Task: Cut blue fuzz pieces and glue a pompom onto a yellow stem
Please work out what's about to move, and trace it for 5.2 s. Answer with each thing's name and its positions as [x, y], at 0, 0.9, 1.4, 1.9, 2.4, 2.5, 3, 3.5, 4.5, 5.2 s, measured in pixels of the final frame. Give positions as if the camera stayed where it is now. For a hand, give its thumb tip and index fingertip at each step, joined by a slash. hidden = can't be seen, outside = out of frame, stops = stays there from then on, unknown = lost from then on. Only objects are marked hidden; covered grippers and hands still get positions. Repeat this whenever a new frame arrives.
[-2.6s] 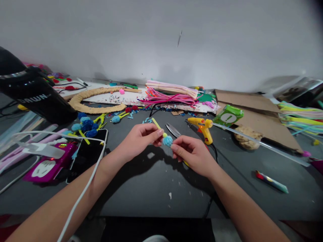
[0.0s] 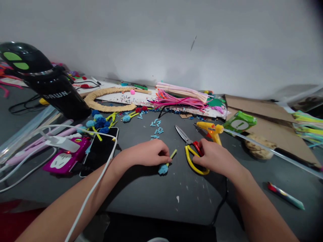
scissors with red and yellow handles: [191, 145] [199, 133] [196, 135] [195, 136] [192, 137] stops
left hand: [171, 161]/[166, 163] [160, 129]/[159, 131] [163, 123]/[160, 123] [158, 118]/[155, 122] [158, 119]/[156, 124] stops
right hand: [196, 156]/[203, 153] [199, 143]/[204, 140] [196, 145]/[202, 142] [193, 145]/[202, 142] [194, 148]/[199, 143] [192, 148]/[198, 144] [192, 150]/[197, 146] [192, 149]/[198, 146] [193, 149]/[198, 147] [192, 148]/[199, 144]

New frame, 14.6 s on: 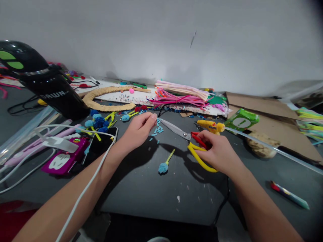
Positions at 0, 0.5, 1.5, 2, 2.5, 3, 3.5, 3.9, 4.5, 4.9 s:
left hand: [157, 116]/[152, 128] [158, 116]/[152, 128] [154, 120]/[150, 127] [145, 134]/[144, 138] [149, 131]/[147, 133] [146, 134]/[146, 135] [149, 136]/[143, 139] [153, 132]/[148, 137] [160, 140]/[158, 144] [149, 129]/[149, 129]
right hand: [194, 150]/[201, 147] [194, 150]/[200, 147] [196, 143]/[202, 141] stops

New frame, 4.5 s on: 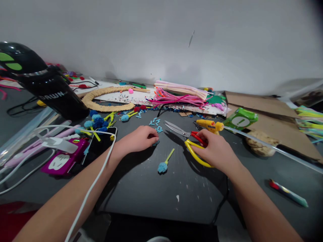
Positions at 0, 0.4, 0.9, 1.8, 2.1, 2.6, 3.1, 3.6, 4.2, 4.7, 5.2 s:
scissors with red and yellow handles: [190, 136] [191, 135] [190, 136] [188, 138] [188, 138] [187, 139] [187, 139] [189, 138] [186, 140] stops
left hand: [159, 139]/[157, 144] [148, 128]/[148, 129] [152, 134]/[151, 136] [157, 119]/[158, 113] [157, 120]/[159, 114] [158, 122]/[160, 116] [158, 122]/[160, 116] [158, 122]/[158, 115] [159, 120]/[157, 124] stops
right hand: [192, 145]/[198, 142] [194, 145]/[199, 141] [192, 145]/[198, 142] [185, 150]/[192, 145] [185, 151]/[192, 147] [184, 151]/[191, 148] [184, 151]/[191, 148] [183, 150]/[192, 148] [182, 152]/[191, 150] [180, 153]/[190, 149] [179, 153]/[189, 150]

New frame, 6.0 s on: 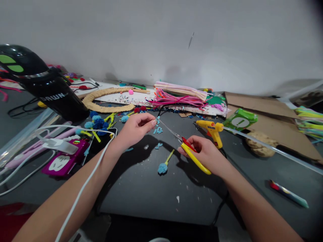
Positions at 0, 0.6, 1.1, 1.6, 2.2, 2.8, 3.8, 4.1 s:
scissors with red and yellow handles: [183, 141] [183, 144] [183, 144] [184, 143] [185, 143] [191, 135] [188, 142] [188, 142]
right hand: [180, 152]/[187, 152] [180, 152]/[193, 156] [183, 155]/[193, 154] [184, 152]/[193, 153] [186, 150]/[192, 155] [188, 144]/[196, 147] [189, 150]/[200, 152] [189, 151]/[201, 152]

